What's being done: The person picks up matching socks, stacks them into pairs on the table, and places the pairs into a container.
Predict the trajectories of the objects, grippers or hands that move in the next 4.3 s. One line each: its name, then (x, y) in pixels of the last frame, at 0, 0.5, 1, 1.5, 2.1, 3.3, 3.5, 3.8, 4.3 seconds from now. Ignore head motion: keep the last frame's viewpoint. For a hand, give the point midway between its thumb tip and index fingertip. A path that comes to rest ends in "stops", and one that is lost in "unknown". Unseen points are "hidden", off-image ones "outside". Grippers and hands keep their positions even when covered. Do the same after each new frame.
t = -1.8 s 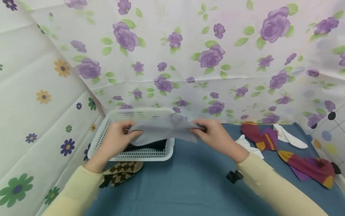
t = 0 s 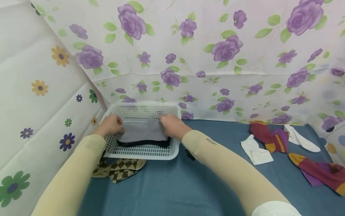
gray pair of socks: (142, 131) (143, 130) (151, 135) stops
brown argyle sock: (125, 168) (125, 168) (125, 168) (125, 168) (125, 168) (126, 170) (141, 173) (177, 182) (222, 185)
left hand: (123, 129) (123, 130) (136, 124) (177, 141) (182, 175) (142, 171) (151, 175) (181, 182) (212, 162)
right hand: (161, 125) (162, 130) (168, 124) (212, 137) (229, 163) (227, 168) (225, 169) (221, 171) (213, 169)

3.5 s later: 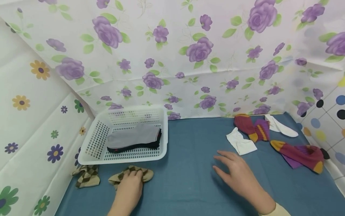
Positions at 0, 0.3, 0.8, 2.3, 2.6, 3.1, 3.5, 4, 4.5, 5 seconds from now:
brown argyle sock: (129, 175) (163, 179) (197, 175) (197, 155) (200, 151) (202, 151) (198, 161) (198, 167) stops
left hand: (142, 176) (170, 179) (194, 157) (164, 140) (162, 140) (165, 147) (174, 160) (172, 168) (175, 169) (174, 174)
right hand: (210, 162) (206, 165) (197, 163) (223, 159) (228, 154) (230, 153) (227, 162) (222, 172) stops

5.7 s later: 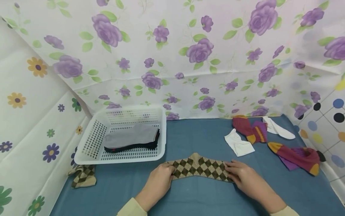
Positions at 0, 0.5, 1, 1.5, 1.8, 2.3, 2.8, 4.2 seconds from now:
brown argyle sock: (83, 175) (83, 175) (83, 175) (83, 175) (87, 170) (99, 171) (155, 177) (198, 156)
left hand: (173, 173) (166, 167) (130, 166) (94, 165) (91, 166) (105, 179) (147, 180) (191, 160)
right hand: (222, 171) (219, 166) (219, 160) (217, 158) (216, 159) (214, 161) (212, 166) (200, 151)

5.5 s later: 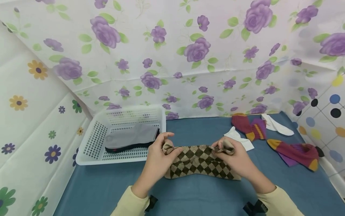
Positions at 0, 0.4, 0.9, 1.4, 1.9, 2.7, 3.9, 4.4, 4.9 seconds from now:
brown argyle sock: (196, 154) (197, 149) (196, 155) (198, 159) (199, 158) (200, 149) (200, 163) stops
left hand: (177, 142) (173, 148) (168, 149) (164, 159) (164, 151) (175, 153) (170, 162) stops
right hand: (214, 150) (218, 147) (222, 152) (222, 152) (224, 154) (221, 148) (226, 160) (227, 161) (228, 162)

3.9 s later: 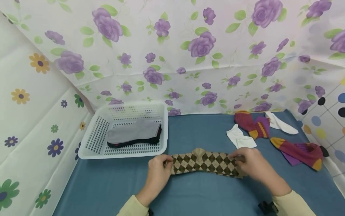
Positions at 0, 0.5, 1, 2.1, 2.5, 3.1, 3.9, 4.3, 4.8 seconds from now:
brown argyle sock: hidden hidden hidden hidden hidden hidden hidden (205, 169) (195, 154)
brown argyle sock: (202, 160) (201, 159) (202, 160) (201, 160) (200, 161) (201, 161) (202, 163) (205, 162) (194, 147)
left hand: (171, 159) (168, 158) (169, 159) (176, 163) (174, 161) (173, 159) (173, 166) (177, 168) (163, 150)
right hand: (228, 158) (229, 158) (230, 160) (220, 166) (221, 168) (222, 165) (229, 168) (238, 167) (225, 155)

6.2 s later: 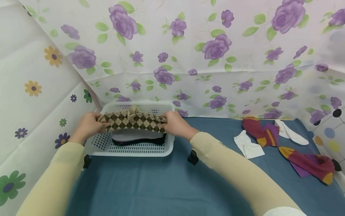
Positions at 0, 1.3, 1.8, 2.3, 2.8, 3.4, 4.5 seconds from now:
brown argyle sock: (133, 121) (136, 129) stops
white sock: (249, 146) (249, 146) (249, 146) (249, 146) (249, 146) (246, 141) (208, 162)
left hand: (108, 122) (113, 127) (116, 131) (115, 123) (153, 124) (189, 160) (198, 162)
right hand: (157, 122) (159, 127) (159, 129) (160, 127) (187, 120) (233, 144) (206, 155)

